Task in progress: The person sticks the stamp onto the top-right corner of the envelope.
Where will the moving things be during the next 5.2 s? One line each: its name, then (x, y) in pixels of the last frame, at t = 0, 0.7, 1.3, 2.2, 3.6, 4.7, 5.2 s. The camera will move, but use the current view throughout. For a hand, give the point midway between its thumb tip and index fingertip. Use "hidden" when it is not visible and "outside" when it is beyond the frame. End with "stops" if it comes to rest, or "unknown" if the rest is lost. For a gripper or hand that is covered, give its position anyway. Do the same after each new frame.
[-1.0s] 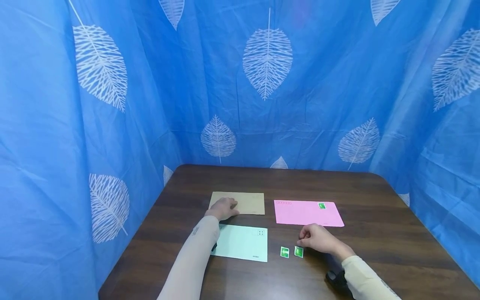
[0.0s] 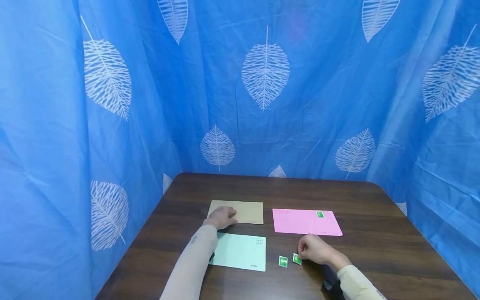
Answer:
green postage stamp: (297, 259) (298, 260) (299, 258) (297, 254) (295, 251) stops
right hand: (302, 260) (304, 260) (305, 257) (303, 254) (300, 251) stops

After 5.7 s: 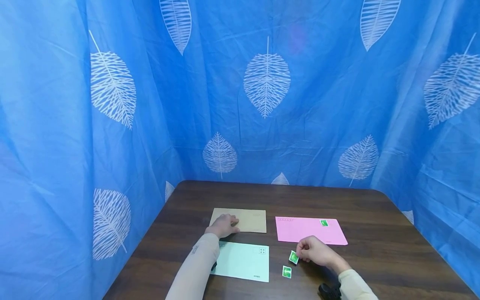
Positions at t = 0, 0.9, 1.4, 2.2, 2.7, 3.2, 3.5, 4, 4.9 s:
green postage stamp: (294, 257) (288, 254) (285, 253) (281, 249) (281, 248) (280, 247) (277, 244) (273, 239) (269, 232)
right hand: (300, 257) (293, 254) (290, 252) (287, 248) (286, 248) (285, 247) (282, 244) (278, 239) (274, 231)

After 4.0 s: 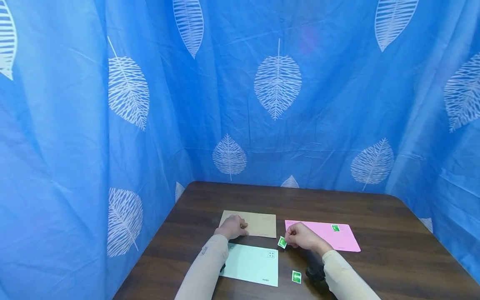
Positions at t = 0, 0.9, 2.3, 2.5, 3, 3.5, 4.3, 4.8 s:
green postage stamp: (283, 242) (278, 235) (275, 228) (274, 226) (274, 223) (272, 222) (269, 222) (268, 222)
right hand: (288, 242) (284, 234) (279, 226) (279, 225) (279, 221) (276, 220) (273, 219) (272, 219)

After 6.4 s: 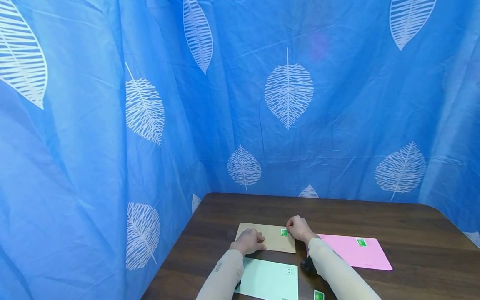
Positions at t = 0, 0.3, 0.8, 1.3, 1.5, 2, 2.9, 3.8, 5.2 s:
right hand: (289, 230) (290, 230) (289, 234) (286, 243) (286, 243) (285, 242) (286, 240) (293, 234) (319, 243)

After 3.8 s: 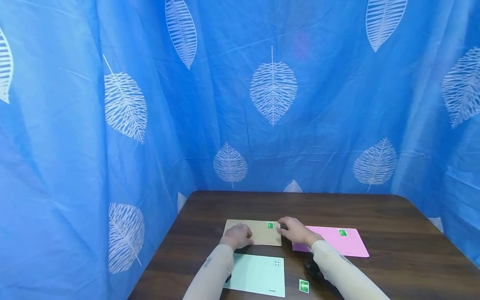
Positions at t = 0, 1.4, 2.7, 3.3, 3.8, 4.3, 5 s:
left hand: (252, 245) (259, 239) (285, 237) (281, 242) (277, 252) (272, 257) (270, 264)
right hand: (279, 228) (303, 235) (343, 243) (338, 251) (329, 260) (325, 270) (315, 276)

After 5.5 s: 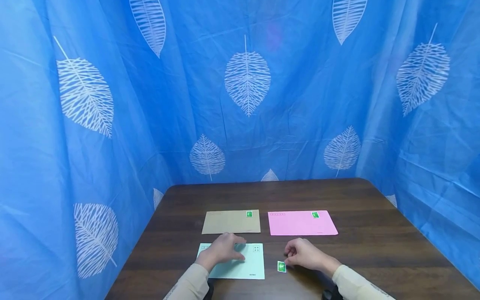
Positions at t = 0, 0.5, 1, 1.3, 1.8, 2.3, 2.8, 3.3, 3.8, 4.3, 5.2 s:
green postage stamp: (282, 267) (282, 266) (282, 265) (282, 265) (282, 265) (282, 262) (282, 259) (279, 256) (273, 255) (270, 254) (266, 253)
right hand: (287, 262) (284, 264) (285, 264) (285, 264) (286, 263) (287, 260) (287, 257) (284, 254) (277, 253) (274, 253) (270, 251)

